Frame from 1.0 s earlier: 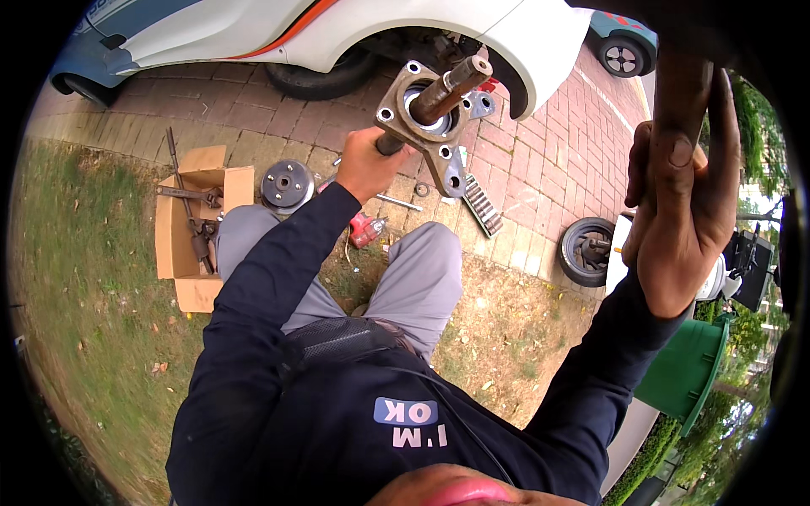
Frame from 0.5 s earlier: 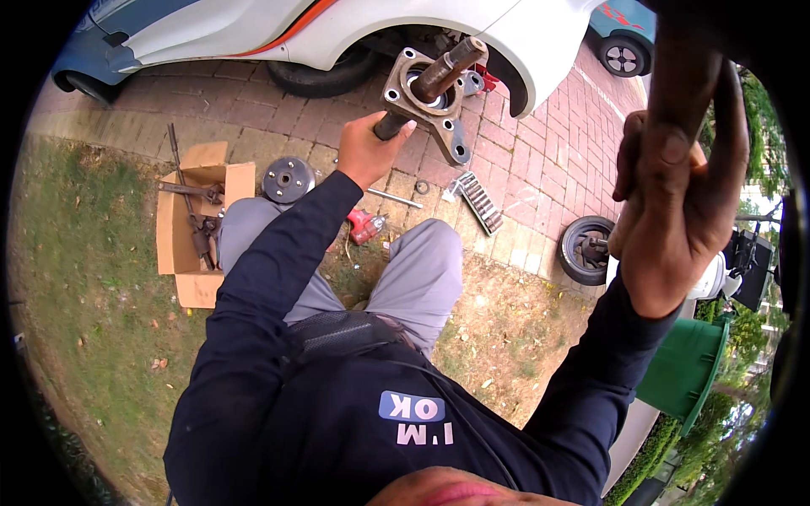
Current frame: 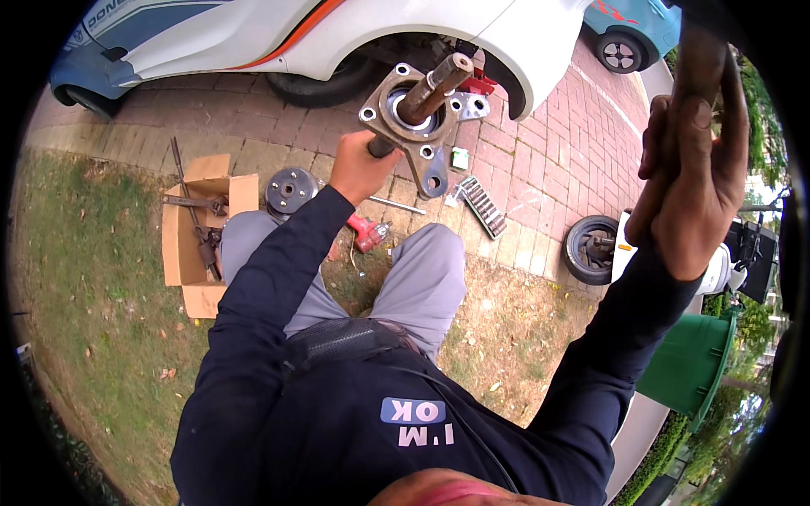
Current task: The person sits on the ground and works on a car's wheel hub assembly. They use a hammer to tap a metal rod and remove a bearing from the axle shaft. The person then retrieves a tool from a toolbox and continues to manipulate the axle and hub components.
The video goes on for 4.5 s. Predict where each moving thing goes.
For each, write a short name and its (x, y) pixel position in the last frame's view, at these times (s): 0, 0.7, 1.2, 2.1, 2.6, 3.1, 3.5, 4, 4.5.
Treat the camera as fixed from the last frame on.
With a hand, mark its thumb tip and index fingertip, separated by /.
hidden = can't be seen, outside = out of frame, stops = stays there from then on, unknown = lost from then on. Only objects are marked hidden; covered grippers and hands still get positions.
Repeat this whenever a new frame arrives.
axle shaft with bearing flange: (413, 111) (401, 99) (388, 86) (440, 111) (568, 84) hidden hidden hidden (729, 57)
wooden-handled hammer: (699, 70) (561, 95) (540, 177) (468, 228) (468, 228) (468, 228) (468, 228) hidden hidden
left hand: (399, 148)/(393, 142) (395, 134)/(387, 131) (388, 127)/(379, 128) (414, 140)/(399, 139) (513, 125)/(499, 115) unknown
right hand: (669, 106)/(688, 57) (569, 148)/(589, 73) (521, 198)/(538, 173) (433, 154)/(442, 65) (609, 71)/(602, 27) (624, 391)/(617, 384) (589, 367)/(578, 360) (623, 300)/(613, 303) (742, 193)/(740, 196)

